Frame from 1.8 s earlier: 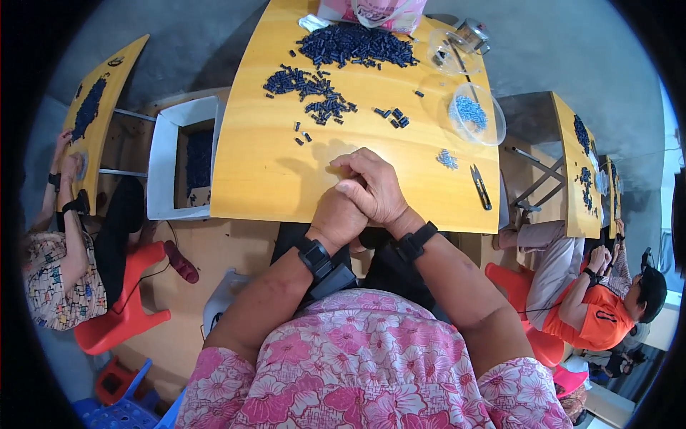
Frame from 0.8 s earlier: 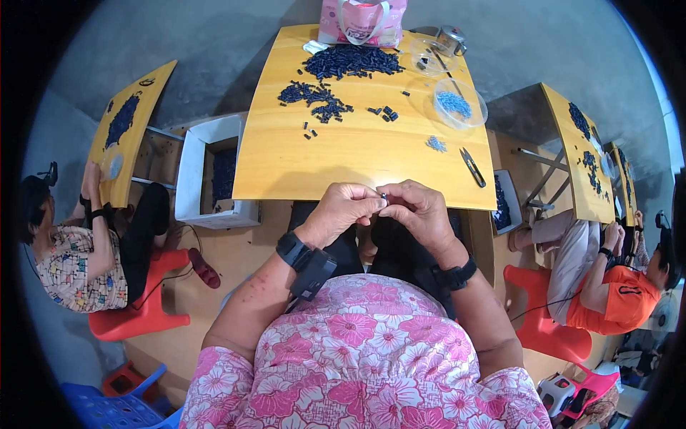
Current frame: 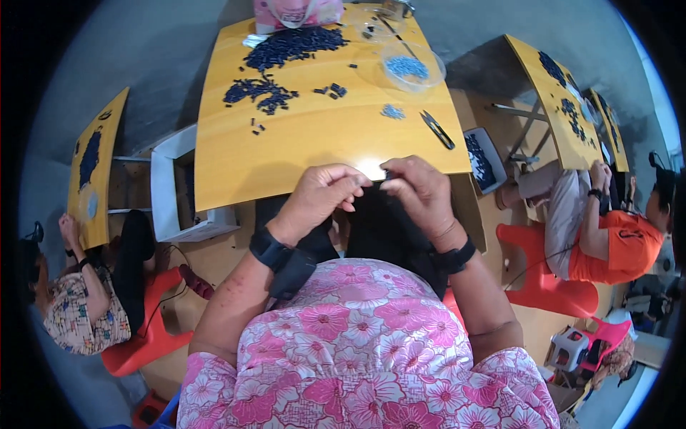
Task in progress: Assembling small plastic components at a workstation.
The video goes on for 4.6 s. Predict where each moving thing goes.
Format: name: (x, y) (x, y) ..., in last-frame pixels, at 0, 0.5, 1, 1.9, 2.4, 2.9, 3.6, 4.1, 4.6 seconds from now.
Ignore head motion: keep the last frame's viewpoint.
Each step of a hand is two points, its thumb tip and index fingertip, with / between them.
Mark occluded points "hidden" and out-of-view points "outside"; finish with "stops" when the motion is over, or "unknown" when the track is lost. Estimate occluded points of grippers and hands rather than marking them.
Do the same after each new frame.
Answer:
dark blue plastic assembly: (386, 175) (388, 187) (377, 181) (376, 180) (369, 184) hidden hidden (453, 172) hidden
left hand: (359, 178)/(367, 186) (382, 190)/(388, 181) (368, 180)/(376, 170) (367, 181)/(375, 178) (363, 179)/(372, 183) (378, 207)/(380, 168) (390, 217)/(384, 175) (341, 180)/(343, 143) (323, 170)/(331, 155)
right hand: (386, 183)/(387, 170) (396, 187)/(392, 179) (383, 191)/(382, 176) (376, 192)/(378, 172) (369, 196)/(370, 173) (374, 196)/(375, 174) (377, 205)/(377, 182) (452, 182)/(450, 170) (446, 181)/(445, 179)

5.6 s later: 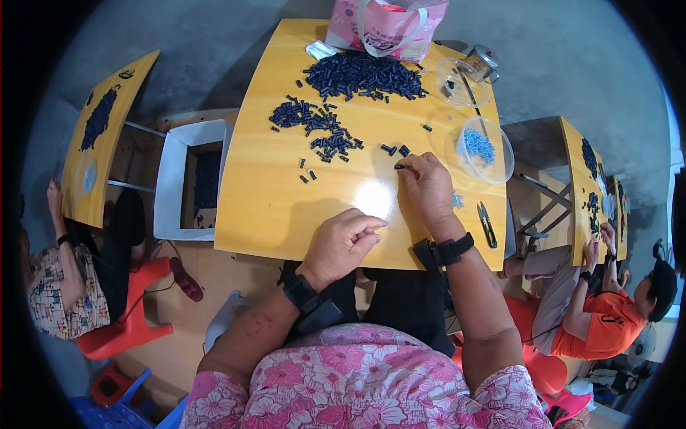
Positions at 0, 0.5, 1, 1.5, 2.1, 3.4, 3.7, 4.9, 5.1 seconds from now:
dark blue plastic housing: (400, 166) (396, 202) (377, 228) (380, 226) (374, 235) stops
left hand: (373, 235)/(378, 226) (370, 219)/(372, 216) (373, 227)/(374, 229) (375, 231)/(375, 229) (371, 240)/(370, 237) stops
right hand: (406, 172)/(404, 167) (397, 210)/(398, 201) (385, 232)/(383, 225) (387, 230)/(382, 224) (446, 218)/(447, 217) (462, 210)/(461, 211) (453, 211)/(453, 210) (431, 209)/(427, 200) (428, 208)/(424, 200)

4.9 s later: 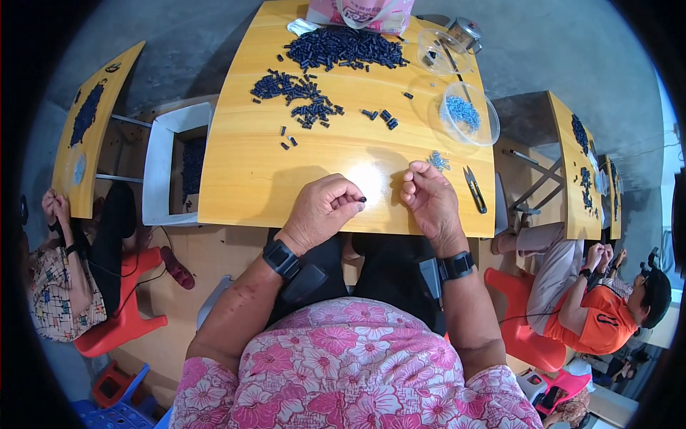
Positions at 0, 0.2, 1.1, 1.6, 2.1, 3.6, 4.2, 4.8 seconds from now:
tiny light blue insert: (411, 169) (408, 168) (405, 173) (398, 182) (370, 198) hidden hidden hidden
right hand: (415, 174)/(411, 165) (413, 173)/(408, 165) (409, 174)/(403, 170) (401, 182)/(397, 178) (376, 196)/(376, 190) (372, 204)/(370, 187) (372, 201)/(371, 190) (379, 196)/(374, 189)

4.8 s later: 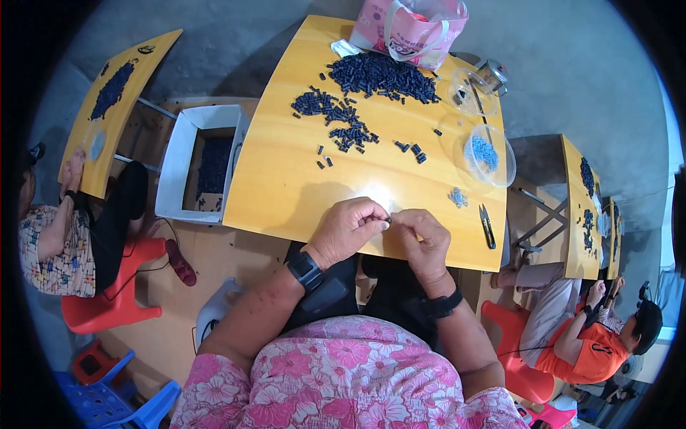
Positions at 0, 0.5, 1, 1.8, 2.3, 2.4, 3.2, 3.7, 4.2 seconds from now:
dark blue plastic housing: (388, 220) (389, 224) (392, 233) hidden hidden hidden (379, 207) stops
dark blue plastic cap: (329, 162) (329, 162) (329, 162) (329, 158) (330, 155) (331, 155) (387, 198) (388, 213) (384, 208)
left hand: (381, 225)/(380, 221) (381, 227)/(380, 224) (386, 237)/(384, 234) (385, 236)/(381, 233) (384, 236)/(381, 231) (385, 235)/(380, 231) (374, 212)/(374, 205) stops
right hand: (402, 223)/(399, 216) (425, 179)/(428, 178) (361, 170)/(358, 164) (341, 163)/(341, 160) (341, 160)/(341, 159) (342, 160)/(342, 158) (393, 203)/(392, 201) (391, 216)/(388, 212) (387, 208)/(381, 202)

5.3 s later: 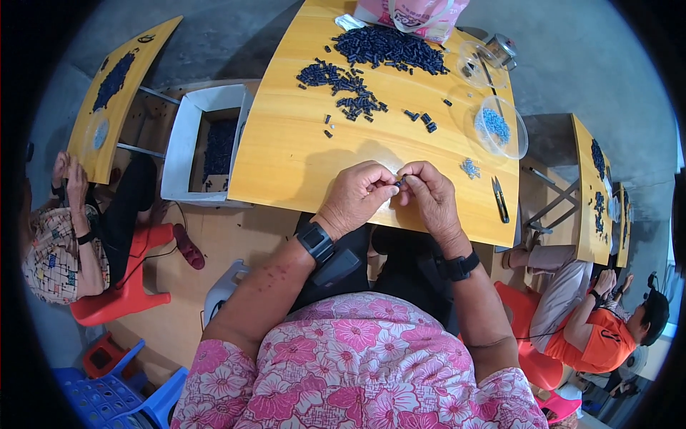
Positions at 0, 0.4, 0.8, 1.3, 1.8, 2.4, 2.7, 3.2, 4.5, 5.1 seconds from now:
dark blue plastic housing: (398, 184) (397, 183) (396, 183) (396, 184) (398, 180) (399, 184) (398, 184) (400, 185) (402, 201) hidden
left hand: (393, 188)/(389, 184) (388, 189)/(388, 185) (387, 189)/(387, 185) (388, 188)/(389, 187) (390, 186)/(391, 185) (391, 189)/(390, 185) (390, 188)/(390, 184) (391, 188)/(392, 185) (396, 202)/(396, 198) (390, 199)/(391, 190)
right hand: (410, 178)/(401, 177) (408, 178)/(402, 177) (405, 185)/(401, 176) (402, 188)/(397, 176) (406, 185)/(398, 172) (406, 182)/(400, 180) (405, 182)/(399, 180) (406, 181)/(399, 179) (402, 149)/(395, 142) (366, 162)/(363, 153)

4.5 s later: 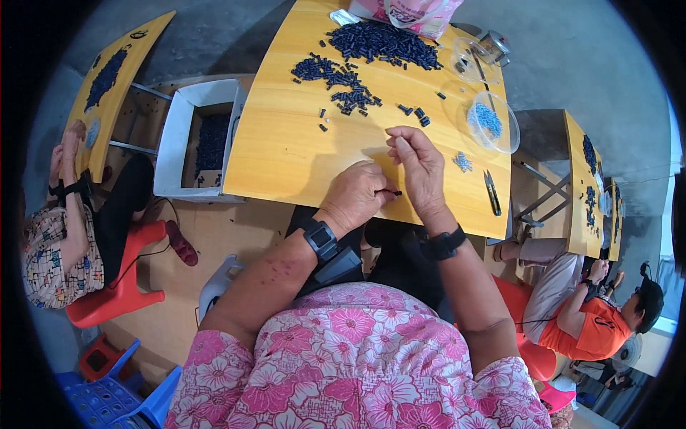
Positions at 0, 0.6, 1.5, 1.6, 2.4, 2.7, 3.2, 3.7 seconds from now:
dark blue plastic housing: (397, 193) hidden hidden hidden (397, 201) (402, 210) (413, 224) (501, 243)
dark blue plastic cap: hidden hidden hidden hidden (398, 200) (403, 209) (414, 223) (501, 242)
left hand: (391, 194)/(390, 191) (384, 191)/(385, 183) (386, 198)/(386, 181) (384, 197)/(385, 186) (395, 204)/(395, 206) (401, 214)/(401, 217) (410, 227)/(409, 228) (366, 202)/(370, 190)
right hand: (396, 142)/(389, 136) (361, 155)/(357, 147) (350, 169)/(352, 153) (355, 161)/(353, 151) (397, 218)/(397, 197) (402, 225)/(406, 208) (411, 235)/(417, 219) (493, 251)/(502, 242)

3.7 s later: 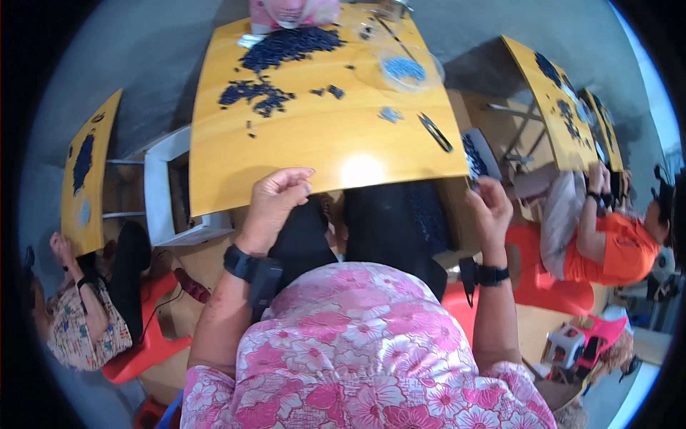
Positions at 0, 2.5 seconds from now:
left hand: (308, 186)/(312, 175) (277, 159)/(275, 145)
right hand: (467, 195)/(474, 183) (357, 133)/(353, 124)

